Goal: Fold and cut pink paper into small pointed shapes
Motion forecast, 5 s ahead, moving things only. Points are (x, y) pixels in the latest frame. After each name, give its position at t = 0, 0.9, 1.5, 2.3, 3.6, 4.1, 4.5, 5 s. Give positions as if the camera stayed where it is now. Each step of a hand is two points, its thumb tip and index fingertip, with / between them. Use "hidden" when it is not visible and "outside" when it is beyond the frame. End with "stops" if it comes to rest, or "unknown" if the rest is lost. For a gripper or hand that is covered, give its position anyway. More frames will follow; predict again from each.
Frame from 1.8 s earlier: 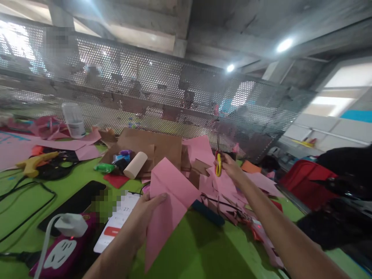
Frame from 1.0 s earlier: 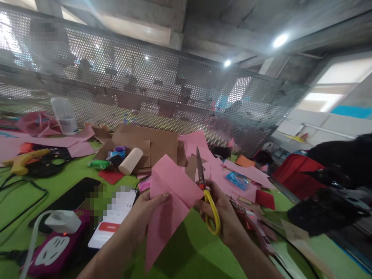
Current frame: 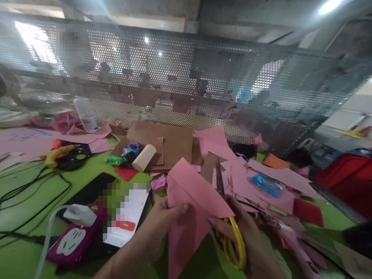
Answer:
pink paper sheet: (192, 208) (190, 215) outside outside (193, 264) (187, 274) (186, 278) outside
scissors with yellow and red handles: (226, 217) (225, 216) (222, 181) stops
blue utility knife: (220, 216) (220, 216) (220, 216) (220, 216) (232, 218) outside outside outside
left hand: (193, 204)/(191, 203) (195, 208)/(194, 207) (183, 274)/(200, 242) (221, 272)/(240, 267) outside outside outside outside
right hand: (208, 222)/(214, 198) (210, 221)/(213, 201) (223, 181)/(221, 175) outside (248, 231)/(236, 210) outside outside outside

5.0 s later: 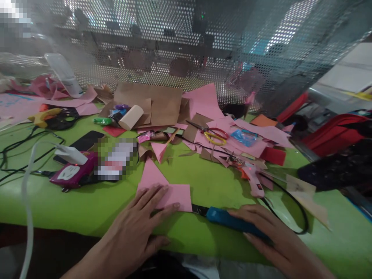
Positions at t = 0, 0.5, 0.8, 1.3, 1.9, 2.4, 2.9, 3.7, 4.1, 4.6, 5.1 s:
blue utility knife: (228, 219) (228, 224) (226, 223) (224, 225) (225, 229) (218, 229) (217, 229) (218, 233) (212, 232) (206, 230) (199, 230)
left hand: (166, 236)/(179, 204) (168, 239)/(180, 205) (175, 240)/(185, 206) unknown
right hand: (246, 233)/(230, 214) (242, 233)/(229, 216) (241, 231)/(225, 215) (243, 239)/(226, 224) (242, 242)/(225, 226) (236, 244)/(219, 227) (236, 246)/(220, 228) (235, 247)/(219, 230) (230, 248)/(215, 230) (225, 245)/(210, 227) (220, 245)/(205, 229)

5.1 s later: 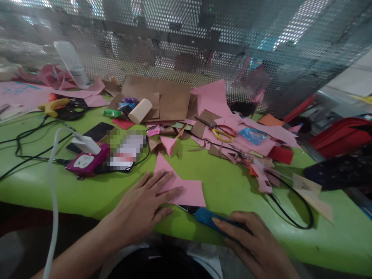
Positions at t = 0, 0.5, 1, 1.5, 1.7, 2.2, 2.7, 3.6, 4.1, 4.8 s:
pink paper sheet: (176, 186) (178, 185) (178, 186) (177, 186) (177, 186) (177, 187) (177, 187) (182, 190) (180, 192) (180, 192)
blue utility knife: (213, 221) (216, 221) (205, 220) (200, 221) (198, 220) (189, 221) (183, 220) (213, 163) (222, 142) (222, 142)
left hand: (174, 209)/(183, 188) (171, 203)/(184, 186) (164, 198)/(178, 184) (165, 198)/(177, 183) (163, 196)/(175, 184) (163, 195)/(175, 184) (162, 194)/(175, 183) (169, 191)/(181, 172) (173, 192)/(180, 173) (176, 200)/(173, 180)
right hand: (231, 237)/(216, 221) (231, 233)/(216, 218) (224, 235)/(210, 220) (219, 232)/(204, 217) (220, 233)/(206, 218) (214, 233)/(199, 218) (211, 232)/(197, 216) (219, 171)/(212, 160) (193, 184)/(192, 165) (217, 167)/(213, 166)

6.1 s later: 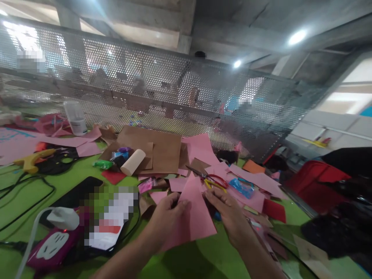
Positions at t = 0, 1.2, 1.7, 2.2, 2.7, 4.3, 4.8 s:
pink paper sheet: (189, 215) (186, 222) outside outside outside (180, 277) (180, 277)
left hand: (191, 198)/(189, 206) (184, 228)/(179, 217) outside/(169, 251) outside outside unknown
right hand: (205, 192)/(206, 202) (220, 237)/(218, 208) outside outside outside (207, 273)/(197, 269) (207, 272)/(197, 267)

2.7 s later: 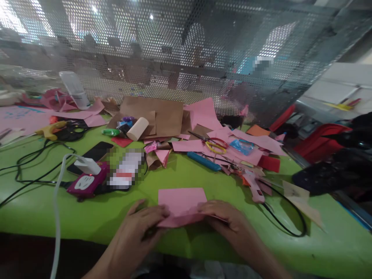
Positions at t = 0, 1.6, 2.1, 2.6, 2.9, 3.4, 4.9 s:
right hand: (205, 215)/(198, 214) (204, 201)/(197, 200) (205, 201)/(197, 199) (204, 200)/(197, 199) (204, 203)/(198, 199) (205, 202)/(198, 198) (215, 245)/(200, 221)

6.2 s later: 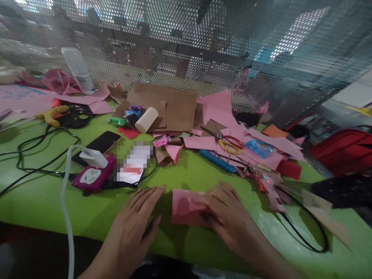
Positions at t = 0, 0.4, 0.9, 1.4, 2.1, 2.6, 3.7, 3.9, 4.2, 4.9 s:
pink paper sheet: (189, 208) (205, 223) (205, 228) (201, 204) (198, 205) stops
left hand: (154, 212)/(167, 188) (157, 218)/(186, 208) (174, 229)/(196, 229) (174, 210)/(174, 213) (175, 210)/(182, 206) (174, 207)/(182, 205) (174, 208)/(180, 204) (174, 209)/(182, 204) (174, 219)/(193, 208) (200, 247)/(202, 217)
right hand: (210, 209)/(194, 201) (219, 211)/(215, 223) (224, 222)/(223, 224) (223, 209)/(222, 212) (222, 211)/(213, 206) (221, 208)/(212, 203) (223, 209)/(213, 200) (222, 208)/(213, 200) (221, 209)/(213, 200) (228, 211)/(219, 200)

